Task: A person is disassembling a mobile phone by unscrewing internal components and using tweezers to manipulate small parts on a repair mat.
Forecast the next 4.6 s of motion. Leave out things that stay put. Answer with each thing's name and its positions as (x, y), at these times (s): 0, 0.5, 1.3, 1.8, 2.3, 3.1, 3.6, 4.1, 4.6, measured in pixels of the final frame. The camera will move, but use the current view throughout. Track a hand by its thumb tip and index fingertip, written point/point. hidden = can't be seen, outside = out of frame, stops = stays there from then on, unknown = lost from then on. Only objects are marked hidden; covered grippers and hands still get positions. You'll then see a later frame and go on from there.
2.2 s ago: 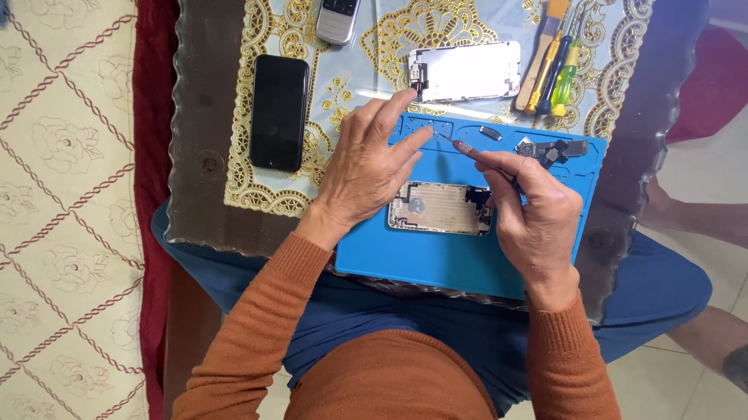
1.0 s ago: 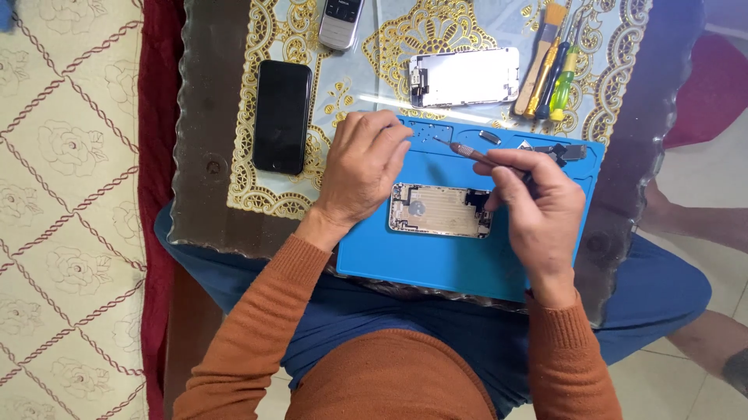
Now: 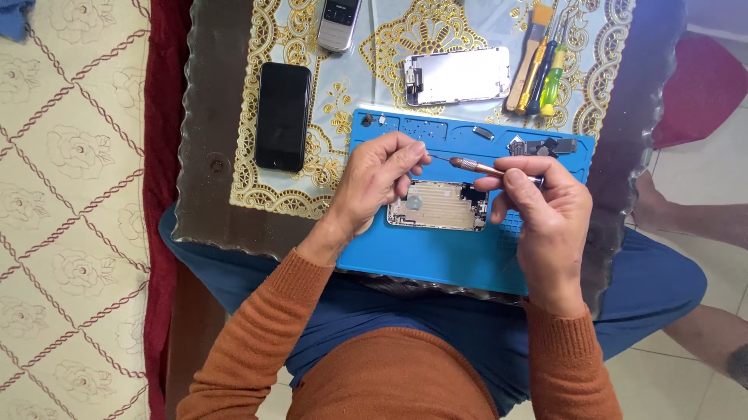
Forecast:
metal precision screwdriver: (483, 169) (482, 173) (480, 175) (480, 176) (492, 182) (488, 183) (489, 184) (491, 183) (484, 190)
left hand: (419, 142)/(426, 160) (422, 146)/(424, 158) (417, 145)/(421, 154) (420, 146)/(424, 156) (421, 148)/(436, 163) (429, 157)/(432, 166) (431, 157)/(434, 166) (412, 149)/(424, 158) (424, 181)/(425, 178)
right hand: (511, 170)/(499, 162) (503, 181)/(493, 169) (497, 185)/(491, 172) (496, 187)/(488, 178) (519, 189)/(508, 178) (509, 192)/(503, 181) (509, 193)/(502, 183) (514, 191)/(508, 182) (502, 198)/(495, 185)

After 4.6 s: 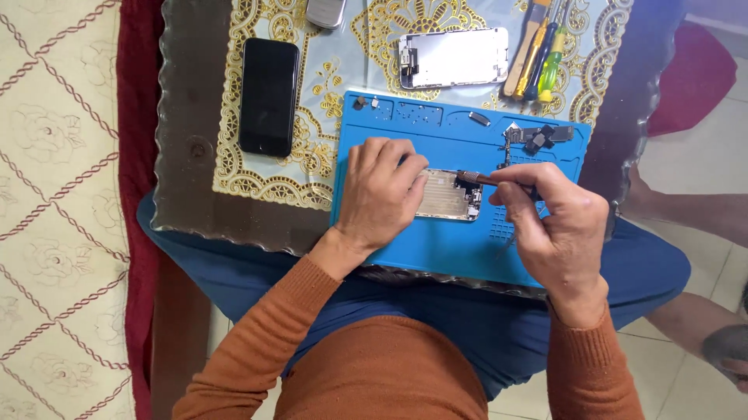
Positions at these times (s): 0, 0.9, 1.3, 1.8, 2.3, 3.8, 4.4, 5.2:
metal precision screwdriver: (486, 181) (469, 179) (467, 177) (467, 177) (471, 179) stops
left hand: (422, 170)/(423, 167) (424, 170)/(423, 168) (423, 169)/(423, 169) (426, 172)/(426, 166) (426, 171)/(426, 166) (430, 163)/(424, 169) (414, 132)/(415, 138) (426, 163)/(425, 166)
right hand: (504, 189)/(497, 176) (477, 177)/(470, 180) (473, 173)/(469, 178) (484, 175)/(473, 178) (490, 176)/(478, 175) stops

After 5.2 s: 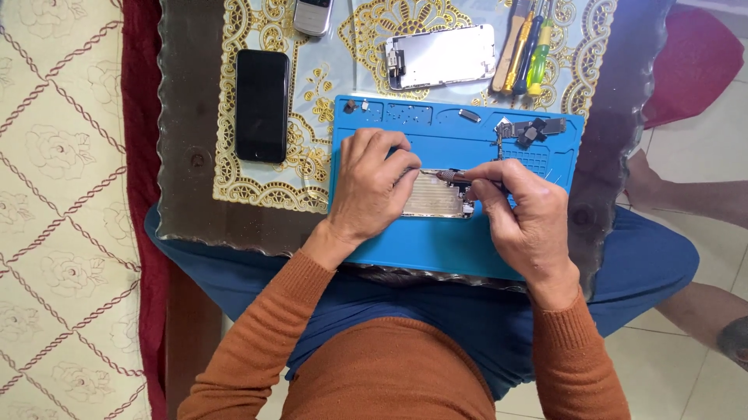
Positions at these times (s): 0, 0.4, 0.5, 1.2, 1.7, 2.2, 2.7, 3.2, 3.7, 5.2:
metal precision screwdriver: (463, 177) (460, 178) (458, 177) (469, 184) (460, 178) (459, 177) (462, 182) (459, 179) (459, 178) (451, 158)
left hand: (417, 164)/(416, 167) (418, 165)/(415, 169) (419, 166)/(415, 169) (415, 164)/(413, 167) (415, 171)/(416, 166) (413, 165)/(414, 167) (412, 170)/(412, 170) (413, 168)/(414, 163) (418, 166)/(413, 169) (379, 149)/(381, 146)
right hand: (478, 177)/(466, 176) (475, 176)/(463, 178) (472, 175)/(461, 178) (485, 186)/(474, 183) (472, 180)/(461, 177) (472, 180)/(461, 177) (474, 185)/(464, 184) (473, 183)/(463, 184) (474, 182)/(464, 183) (463, 160)/(452, 156)

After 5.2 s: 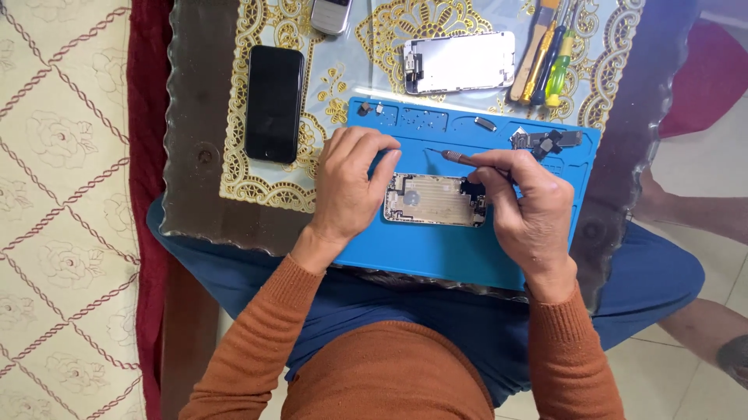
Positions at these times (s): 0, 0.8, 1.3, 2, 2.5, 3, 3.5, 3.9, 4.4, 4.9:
metal precision screwdriver: (471, 162) (480, 177) (479, 181) (473, 188) (474, 186) (471, 182) (471, 180) (478, 176) stops
left hand: (398, 150)/(400, 146) (417, 146)/(425, 160) (417, 151)/(425, 160) (409, 153)/(413, 165) (404, 147)/(412, 160) (409, 149)/(416, 159) (409, 149)/(418, 158) (407, 148)/(419, 156) (412, 149)/(423, 156) (413, 150)/(422, 158)
right hand: (483, 165)/(473, 160) (499, 183)/(490, 174) (497, 188)/(489, 178) (486, 199)/(481, 185) (488, 198)/(484, 183) (482, 192)/(480, 178) (483, 191)/(481, 177) (498, 184)/(492, 172) (502, 183)/(495, 171) (497, 187)/(493, 177)

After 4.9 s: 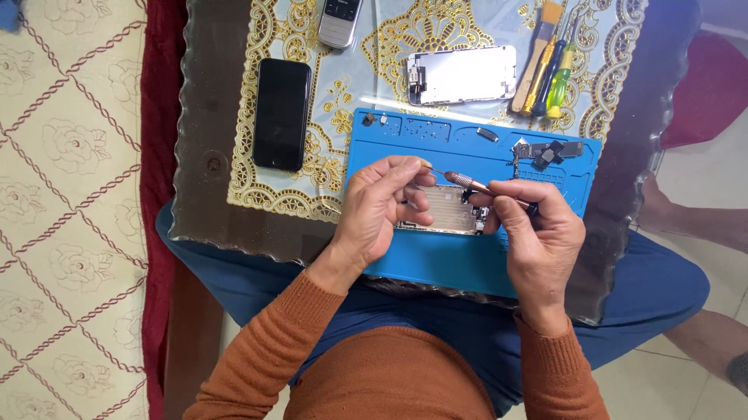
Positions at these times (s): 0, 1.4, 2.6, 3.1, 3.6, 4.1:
left hand: (414, 159)/(423, 167) (420, 209)/(433, 180) (422, 207)/(434, 179) (410, 179)/(414, 181) (415, 159)/(424, 173) (413, 156)/(421, 171)
right hand: (496, 196)/(492, 186) (482, 196)/(475, 192) (481, 195)/(478, 193) (502, 197)/(497, 180) (488, 196)/(477, 189) (489, 198)/(478, 190)

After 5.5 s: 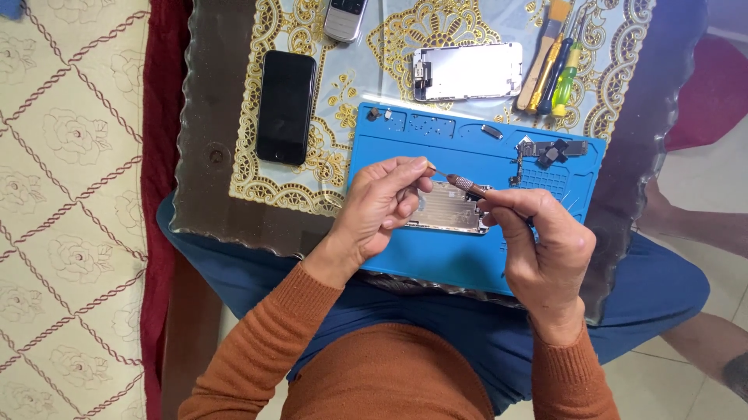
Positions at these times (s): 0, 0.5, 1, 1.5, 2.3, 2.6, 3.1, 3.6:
metal precision screwdriver: (479, 191) (479, 191) (488, 195) (470, 193) (467, 191) stops
left hand: (419, 157)/(429, 170) (418, 158)/(429, 169) (424, 217)/(435, 199) (428, 214)/(438, 187) (433, 217)/(441, 187) (430, 218)/(436, 187) stops
right hand: (498, 201)/(488, 195) (500, 200)/(493, 192) (507, 208)/(499, 198) (485, 202)/(486, 199) stops

